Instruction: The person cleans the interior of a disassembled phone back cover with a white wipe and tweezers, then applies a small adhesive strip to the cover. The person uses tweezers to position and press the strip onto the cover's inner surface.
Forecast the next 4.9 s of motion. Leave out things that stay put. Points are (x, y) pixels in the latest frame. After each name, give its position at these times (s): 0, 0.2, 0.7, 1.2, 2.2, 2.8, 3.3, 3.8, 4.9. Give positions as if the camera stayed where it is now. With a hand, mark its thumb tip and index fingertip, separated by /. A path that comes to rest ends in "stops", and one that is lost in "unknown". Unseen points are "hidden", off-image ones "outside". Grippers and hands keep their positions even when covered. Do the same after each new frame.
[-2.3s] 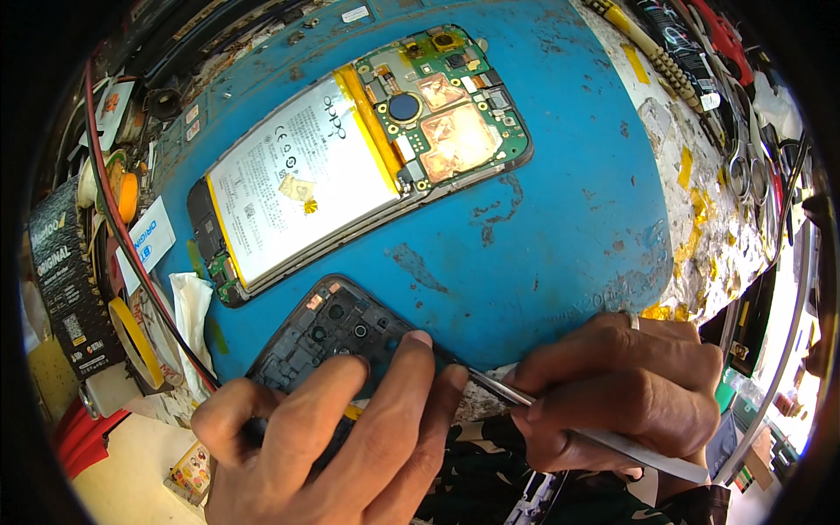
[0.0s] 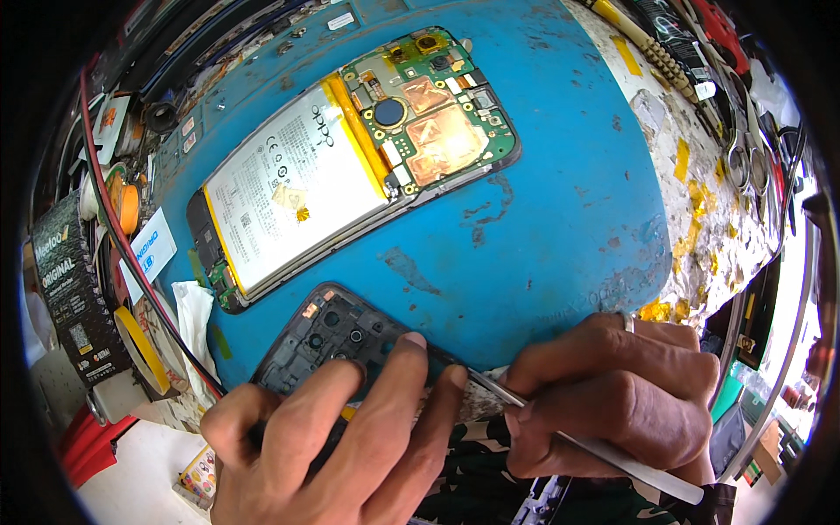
left hand: (390, 423)/(419, 383) (390, 417)/(422, 386) (394, 415)/(416, 385) (381, 410)/(421, 379) (407, 415)/(426, 385) (406, 415)/(419, 388) (408, 414)/(426, 382) (408, 413)/(428, 384) (397, 399)/(436, 381)
right hand: (489, 419)/(535, 426) (491, 422)/(533, 415) (486, 419)/(532, 425) (487, 441)/(536, 418) (492, 410)/(531, 416) (485, 420)/(531, 424) (484, 420)/(530, 419) (484, 417)/(532, 419) (489, 415)/(529, 419)

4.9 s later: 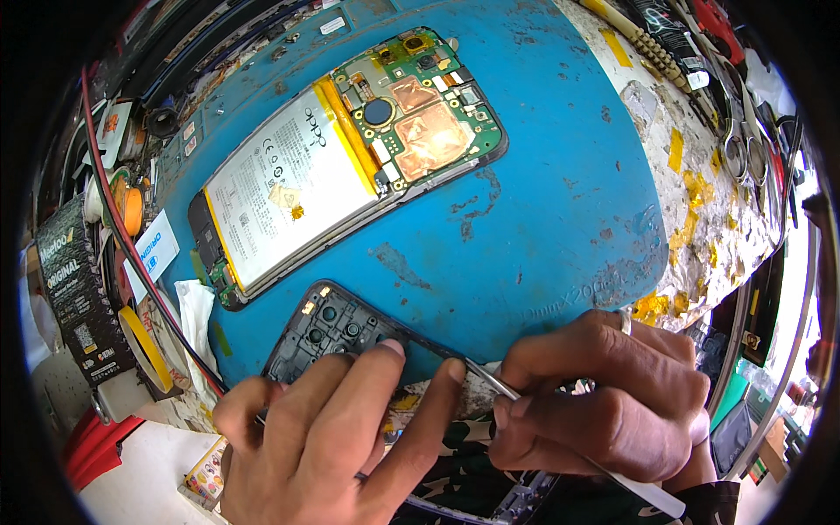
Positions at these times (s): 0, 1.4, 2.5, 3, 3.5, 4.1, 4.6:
metal tweezers: (572, 448) (563, 414) (561, 419) (560, 420) (562, 420) (595, 420) (579, 438)
left hand: (396, 399)/(433, 380) (403, 408)/(424, 383) (411, 407)/(423, 388) (409, 406)/(423, 385) (400, 403)/(426, 383) (407, 410)/(434, 373) (415, 414)/(430, 378)
right hand: (486, 414)/(525, 417) (485, 377)/(518, 380) (485, 376)/(522, 391) (476, 374)/(524, 395) (486, 377)/(523, 399) (515, 395)/(560, 402) (501, 412)/(545, 417)

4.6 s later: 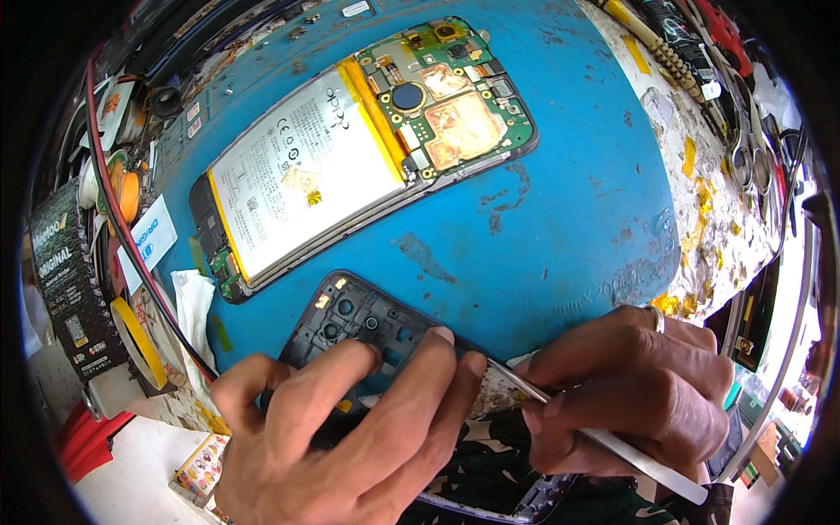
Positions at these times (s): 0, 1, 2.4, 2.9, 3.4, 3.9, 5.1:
black phone back cover: (409, 404) (417, 403) (506, 436) (507, 429) (506, 438) stops
metal tweezers: (597, 434) (630, 428) (734, 327) (770, 243) (671, 253) (692, 314) (683, 325)
left hand: (425, 413)/(443, 376) (414, 406)/(449, 369) (474, 411)/(441, 356) (464, 413)/(433, 359) (470, 405)/(450, 353) (454, 409)/(435, 360) (460, 415)/(452, 358)
right hand: (517, 410)/(566, 414) (535, 460)/(565, 410) (649, 385)/(640, 370) (793, 279)/(766, 221) (593, 356)/(571, 316) (578, 381)/(563, 359) (567, 374)/(551, 348)

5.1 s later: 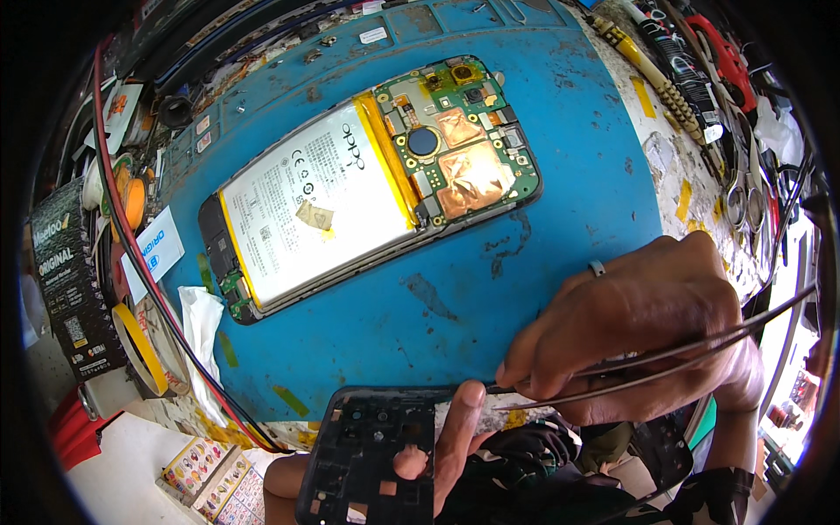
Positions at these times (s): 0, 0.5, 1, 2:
left hand: (450, 430)/(445, 376) (453, 431)/(445, 379) (457, 434)/(447, 381) (439, 438)/(417, 398)

